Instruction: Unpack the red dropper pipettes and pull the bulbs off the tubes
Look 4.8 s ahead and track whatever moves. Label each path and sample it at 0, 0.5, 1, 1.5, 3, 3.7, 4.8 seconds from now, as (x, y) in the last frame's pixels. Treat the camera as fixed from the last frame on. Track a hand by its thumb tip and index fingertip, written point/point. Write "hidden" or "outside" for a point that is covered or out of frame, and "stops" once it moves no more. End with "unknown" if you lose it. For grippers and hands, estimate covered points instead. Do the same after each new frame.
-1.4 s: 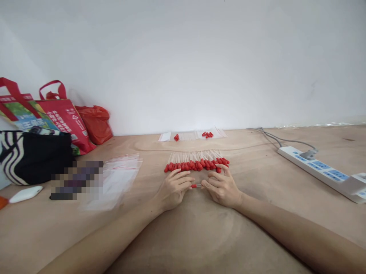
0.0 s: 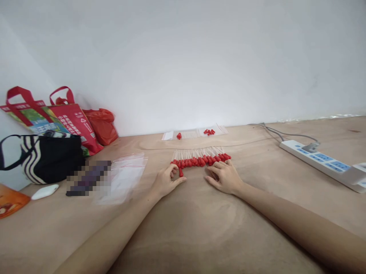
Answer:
red rubber bulb: hidden (172, 165) (172, 166) (194, 180) (170, 171) stops
clear glass dropper tube: hidden (176, 155) (181, 157) (204, 179) (209, 172) (208, 176) hidden
left hand: (184, 178)/(178, 172) (175, 164)/(171, 165) (175, 166)/(174, 166) (192, 182)/(192, 179) (173, 172)/(174, 168) (180, 169)/(177, 169) (188, 183)/(193, 184)
right hand: (206, 177)/(208, 173) (211, 171)/(210, 171) (214, 172)/(214, 158) (206, 180)/(204, 177) (215, 174)/(210, 170) (203, 184)/(204, 172) (207, 183)/(203, 171)

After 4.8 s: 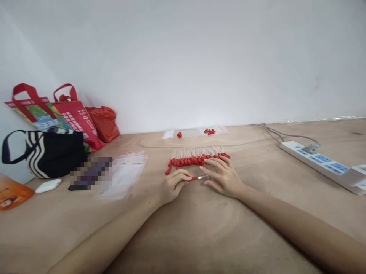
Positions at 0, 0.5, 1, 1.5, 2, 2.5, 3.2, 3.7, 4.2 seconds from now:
red rubber bulb: (193, 178) (193, 180) (193, 185) (160, 164) (161, 169) (165, 172) stops
red rubber bulb: hidden hidden hidden hidden hidden hidden (182, 162) (194, 179) (195, 184)
clear glass dropper tube: hidden hidden hidden hidden hidden hidden (194, 152) (203, 179) (203, 184)
left hand: (186, 181)/(191, 182) (193, 183)/(196, 178) (191, 184)/(192, 188) (162, 168)/(164, 162) (169, 169)/(167, 169) (176, 167)/(176, 165) (189, 161)/(189, 162) (193, 181)/(196, 178) (195, 185)/(197, 186)
right hand: (206, 182)/(201, 170) (204, 181)/(202, 180) (206, 183)/(207, 184) (212, 175)/(205, 170) (198, 180)/(201, 176) (198, 186)/(199, 171) (211, 173)/(208, 162) (204, 180)/(202, 180) (205, 183)/(205, 185)

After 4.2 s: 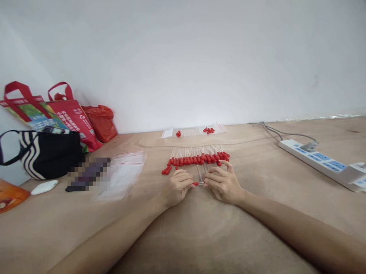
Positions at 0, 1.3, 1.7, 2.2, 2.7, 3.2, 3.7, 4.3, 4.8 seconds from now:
red rubber bulb: (194, 184) (157, 162) (156, 166) (159, 167) (162, 168) (162, 168) (162, 168) hidden hidden
red rubber bulb: hidden hidden hidden hidden (187, 160) (188, 172) (191, 176) (180, 175) (161, 159)
clear glass dropper tube: (202, 183) (203, 173) (201, 176) hidden hidden hidden hidden hidden hidden
clear glass dropper tube: hidden hidden hidden hidden (189, 151) (198, 170) (198, 176) (208, 176) (206, 172)
left hand: (194, 185)/(196, 186) (158, 164)/(158, 161) (163, 164)/(164, 165) (185, 167)/(184, 161) (189, 160)/(189, 158) (183, 175)/(187, 175) (192, 177)/(195, 173) (182, 175)/(185, 177) (164, 161)/(162, 157)
right hand: (205, 183)/(205, 184) (206, 169)/(204, 170) (194, 182)/(198, 173) (216, 169)/(216, 167) (217, 170)/(215, 167) (201, 177)/(198, 169) (201, 175)/(198, 174) (209, 176)/(207, 176) (210, 170)/(207, 171)

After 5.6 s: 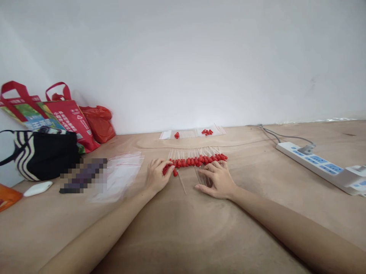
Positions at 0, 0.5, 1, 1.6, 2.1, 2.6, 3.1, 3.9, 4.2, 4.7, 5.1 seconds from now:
red rubber bulb: hidden (199, 158) (183, 173) (190, 179) (172, 175) (173, 182) (182, 179) (187, 178) (176, 174) hidden hidden
red rubber bulb: hidden hidden hidden hidden hidden hidden hidden hidden hidden (175, 164) (183, 173)
clear glass dropper tube: hidden hidden (198, 172) (197, 178) (208, 173) (201, 174) (198, 177) (201, 177) hidden hidden hidden
left hand: (173, 166)/(173, 164) (204, 158)/(199, 158) (183, 172)/(182, 172) (192, 181)/(193, 179) (177, 176)/(180, 178) (176, 181)/(179, 181) (185, 181)/(184, 177) (190, 181)/(187, 176) (180, 176)/(178, 174) (180, 162)/(176, 165) (183, 175)/(181, 175)
right hand: (197, 187)/(198, 172) (213, 165)/(209, 164) (203, 175)/(203, 159) (202, 179)/(198, 180) (208, 175)/(206, 177) (205, 175)/(200, 173) (196, 186)/(197, 175) (205, 172)/(205, 175) (206, 173)/(206, 175) (208, 173)/(207, 176) (205, 175)/(203, 161)

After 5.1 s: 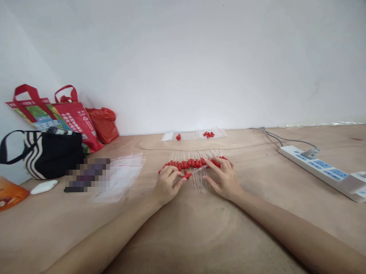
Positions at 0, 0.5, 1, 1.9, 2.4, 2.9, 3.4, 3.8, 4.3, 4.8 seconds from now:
red rubber bulb: (184, 175) (191, 182) (187, 184) (180, 174) (181, 176) (181, 176) hidden hidden hidden hidden
red rubber bulb: hidden hidden hidden hidden hidden (177, 162) (192, 179) (193, 180) (192, 184) (170, 172)
clear glass dropper tube: (198, 169) (199, 182) (200, 183) (200, 177) (198, 177) hidden hidden hidden hidden hidden
clear glass dropper tube: hidden hidden hidden hidden hidden (184, 153) (201, 179) (200, 180) (200, 183) (207, 174)
left hand: (184, 177)/(182, 177) (194, 184)/(196, 179) (184, 181)/(187, 184) (186, 175)/(184, 175) (186, 169)/(183, 167) (177, 165)/(176, 166) (189, 180)/(189, 178) (193, 182)/(196, 177) (186, 181)/(190, 183) (172, 171)/(174, 170)
right hand: (206, 177)/(204, 163) (201, 183)/(198, 181) (209, 181)/(207, 183) (203, 177)/(200, 176) (194, 188)/(195, 174) (209, 172)/(207, 166) (203, 181)/(202, 178) (203, 181)/(202, 181) (208, 181)/(207, 182) (211, 175)/(206, 173)

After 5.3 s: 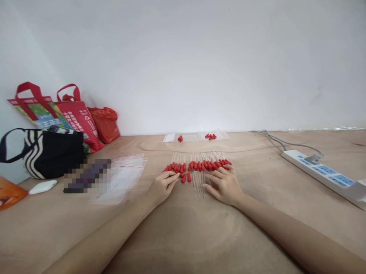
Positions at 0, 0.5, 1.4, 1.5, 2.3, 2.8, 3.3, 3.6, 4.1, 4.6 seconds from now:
red rubber bulb: hidden hidden (192, 183) (194, 183) (180, 180) (162, 171) (160, 174) (160, 174) hidden hidden
red rubber bulb: hidden (157, 163) (166, 156) (166, 156) (166, 156) (166, 156) (166, 156) (165, 155) (161, 164) (156, 173)
clear glass dropper tube: hidden hidden (203, 182) (204, 183) (214, 181) (213, 174) (215, 176) (214, 176) (211, 181) (212, 183)
left hand: (177, 180)/(182, 175) (186, 173)/(185, 172) (187, 184)/(188, 183) (189, 184)/(190, 183) (183, 181)/(185, 183) (170, 172)/(165, 173) (160, 160)/(167, 154) (163, 159)/(167, 157) (166, 168)/(164, 167) (164, 166)/(160, 170)
right hand: (205, 185)/(205, 179) (206, 184)/(205, 177) (206, 187)/(202, 175) (206, 186)/(202, 180) (216, 182)/(213, 183) (220, 178)/(213, 175) (220, 180)/(215, 177) (220, 180)/(214, 177) (215, 183)/(212, 180) (216, 178)/(213, 178)

